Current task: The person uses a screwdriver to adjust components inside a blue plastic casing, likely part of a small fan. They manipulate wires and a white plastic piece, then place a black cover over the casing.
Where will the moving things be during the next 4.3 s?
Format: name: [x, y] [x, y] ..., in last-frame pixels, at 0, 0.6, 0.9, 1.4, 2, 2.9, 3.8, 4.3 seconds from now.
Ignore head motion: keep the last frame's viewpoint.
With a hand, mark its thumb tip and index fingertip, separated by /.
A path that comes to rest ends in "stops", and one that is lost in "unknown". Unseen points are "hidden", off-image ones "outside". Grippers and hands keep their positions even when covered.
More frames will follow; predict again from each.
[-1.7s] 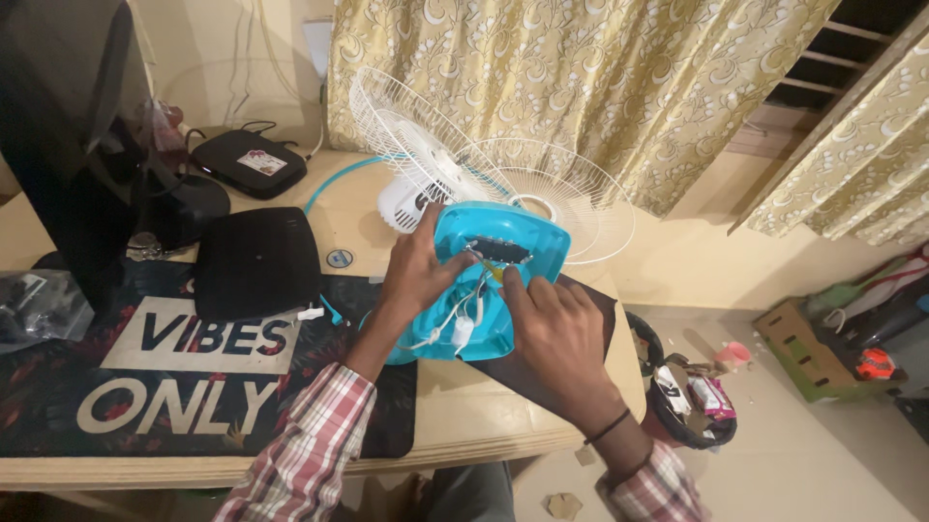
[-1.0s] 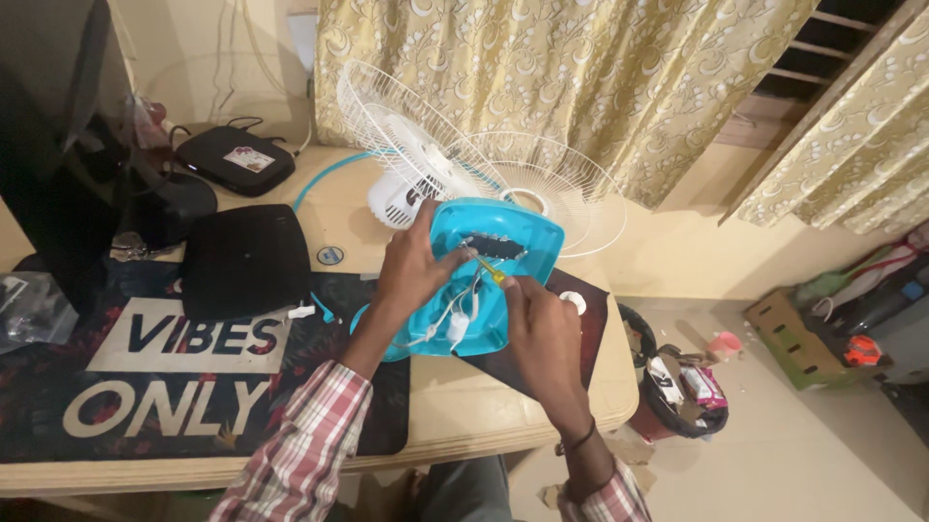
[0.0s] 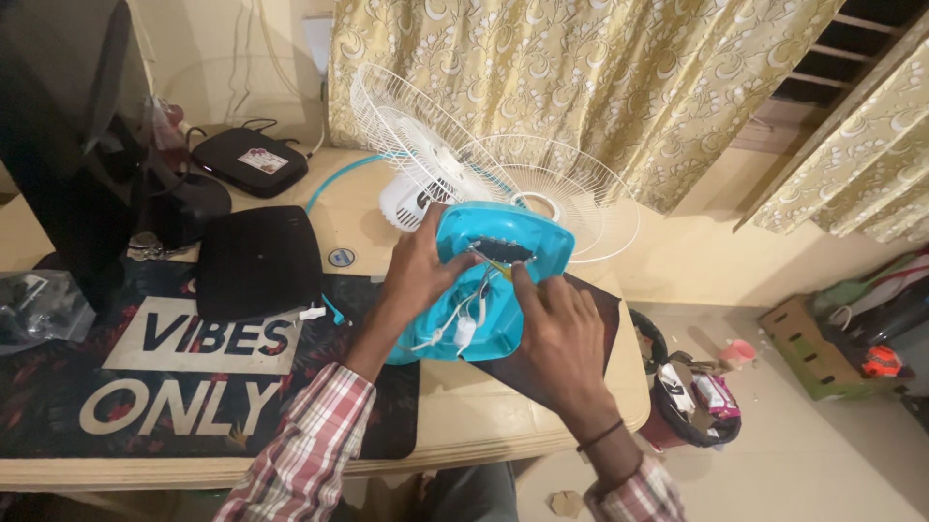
table fan with blue plastic base: [491, 277] [489, 279] [492, 282] [474, 268] [453, 260] [474, 288] stops
yellow-handled screwdriver: [504, 270] [505, 277] [530, 287] [577, 343] [554, 348] [544, 358] stops
left hand: [481, 258]/[452, 207] [480, 258]/[455, 215] [482, 259]/[453, 214] [455, 240]/[421, 200] [434, 231]/[410, 209] [449, 272]/[425, 258] [420, 328]/[384, 296] [306, 355]/[293, 334]
right hand: [528, 307]/[516, 266] [515, 297]/[515, 285] [541, 296]/[537, 289] [577, 360]/[577, 342] [566, 364]/[564, 348] [570, 350]/[570, 342] [579, 320]/[579, 308] [479, 352]/[480, 350]

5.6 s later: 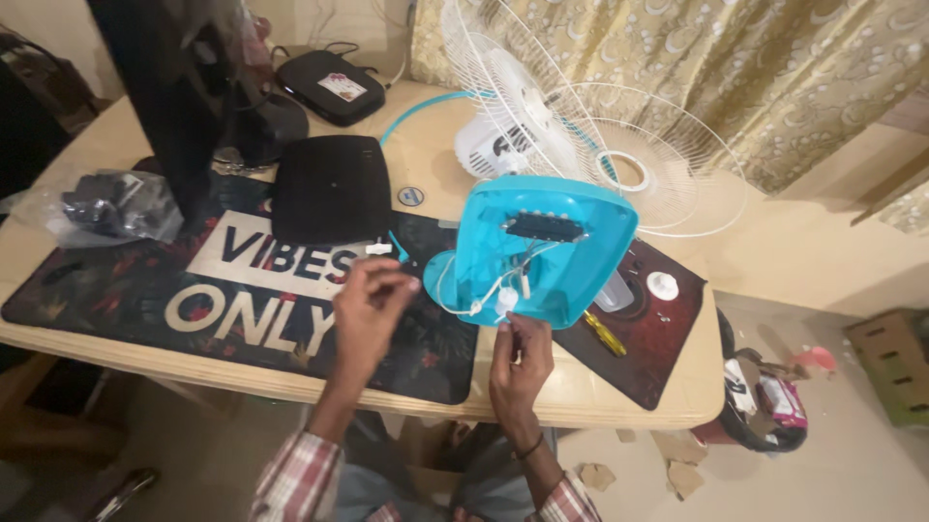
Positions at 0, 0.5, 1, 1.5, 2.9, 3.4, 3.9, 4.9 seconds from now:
white cylindrical capacitor: [507, 300] [507, 300] [507, 300] [506, 297] [535, 290] [557, 266] [554, 257] [552, 260]
left hand: [411, 285]/[396, 268] [512, 324]/[505, 309] [526, 316]/[515, 301] [499, 327]/[491, 302] [530, 297]/[521, 275] [485, 298]/[494, 273] [495, 279]/[493, 273] [517, 279]/[512, 234]
right hand: [506, 326]/[508, 319] [517, 323]/[514, 311] [549, 308]/[545, 304] [559, 310]/[557, 296] [541, 308]/[538, 283] [569, 282]/[566, 257] [561, 273]/[563, 247] [561, 278]/[564, 251]

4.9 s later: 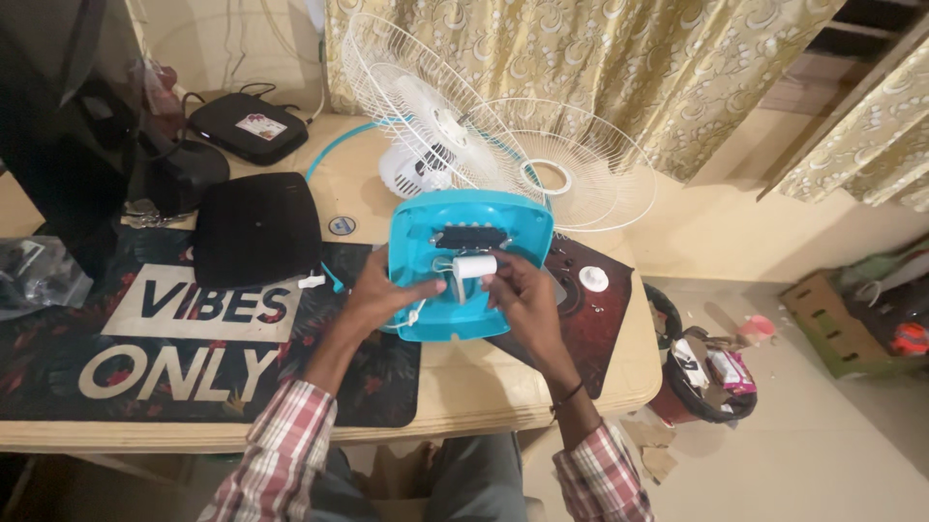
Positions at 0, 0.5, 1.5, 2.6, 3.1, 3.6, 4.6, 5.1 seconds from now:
table fan with blue plastic base: [469, 264] [470, 223] [469, 203] [471, 191] stops
white cylindrical capacitor: [475, 267] [487, 222] [485, 202] [486, 189] stops
left hand: [442, 289]/[435, 248] [450, 234]/[406, 173] [465, 199]/[409, 132] [469, 189]/[392, 112] [469, 191]/[390, 113] [470, 190]/[392, 112] [473, 195]/[398, 117] [471, 197]/[396, 121]
right hand: [486, 282]/[486, 256] [501, 240]/[499, 222] [496, 218]/[497, 200] [519, 234]/[516, 227] [495, 225]/[500, 222] [492, 226]/[497, 221] stops

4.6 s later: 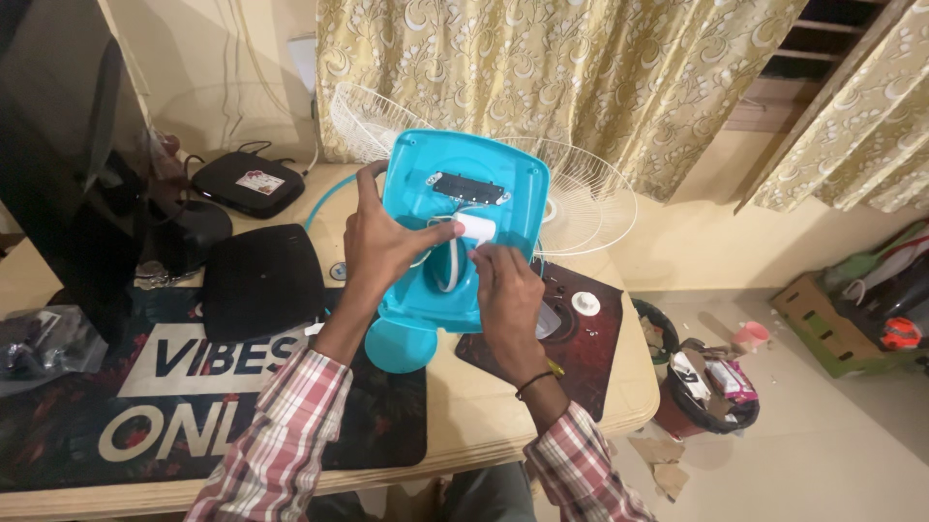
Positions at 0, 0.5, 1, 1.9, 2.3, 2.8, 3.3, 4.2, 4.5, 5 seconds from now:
table fan with blue plastic base: [462, 229] [463, 230] [465, 231] [465, 228] [465, 229] [462, 231] [457, 224] [439, 221] stops
yellow-handled screwdriver: [553, 367] [553, 367] [553, 367] [553, 367] [553, 367] [553, 367] [553, 367] [555, 284] [540, 285] [508, 276]
white cylindrical capacitor: [475, 228] [474, 227] [475, 228] [476, 225] [477, 226] [475, 226] [472, 221] [455, 216] stops
left hand: [462, 229]/[389, 166] [460, 231]/[388, 170] [462, 233]/[394, 171] [461, 231]/[392, 171] [461, 231]/[393, 170] [460, 230]/[392, 172] [457, 225]/[387, 168] [439, 219]/[368, 175] stops
right hand: [476, 254]/[477, 254] [477, 252]/[483, 255] [478, 245]/[486, 256] [487, 256]/[486, 247] [479, 248]/[487, 261] [520, 252]/[530, 276] [542, 348]/[552, 346] [562, 299]/[571, 280] [547, 306]/[559, 287] [522, 300]/[524, 277]

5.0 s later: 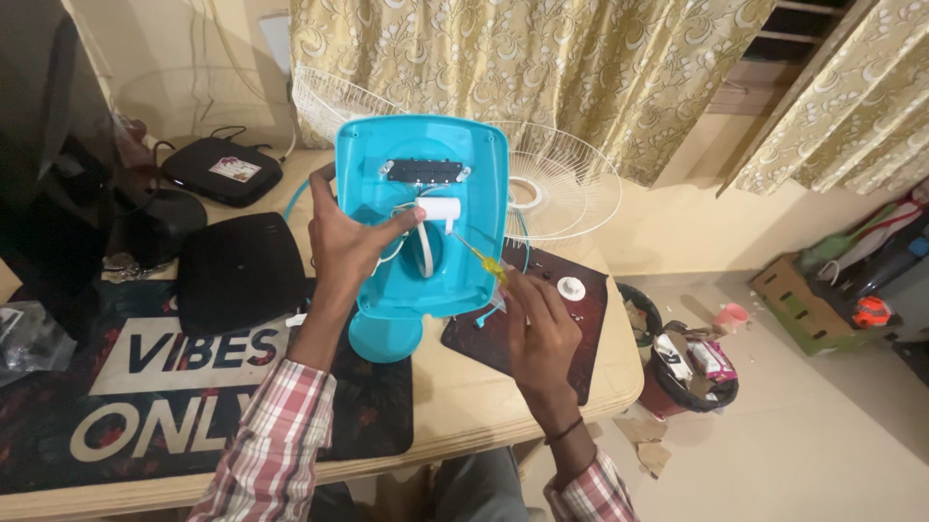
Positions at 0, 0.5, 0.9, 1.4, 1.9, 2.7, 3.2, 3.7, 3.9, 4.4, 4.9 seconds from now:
yellow-handled screwdriver: [493, 267] [490, 267] [488, 266] [484, 266] [484, 263] [489, 272] [485, 267] [489, 276] [481, 268] [498, 269] [475, 274]
right hand: [508, 291]/[510, 267] [512, 290]/[508, 266] [511, 290]/[505, 267] [512, 292]/[502, 267] [502, 278]/[507, 265] [494, 279]/[510, 272] [496, 264]/[517, 274] [496, 283]/[508, 272] [490, 269]/[506, 272] [501, 277]/[521, 255] [485, 272]/[509, 277]

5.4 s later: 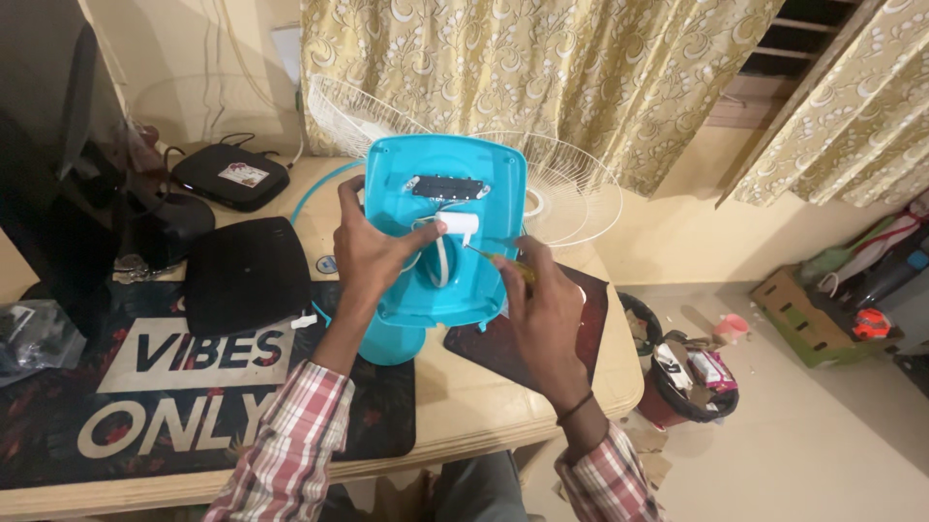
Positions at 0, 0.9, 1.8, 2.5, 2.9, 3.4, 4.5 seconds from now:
right hand: [499, 261]/[515, 251] [498, 278]/[505, 276] [510, 271]/[509, 246] [502, 277]/[503, 254] [496, 258]/[503, 273] [520, 286]/[518, 265] [498, 272]/[508, 266]

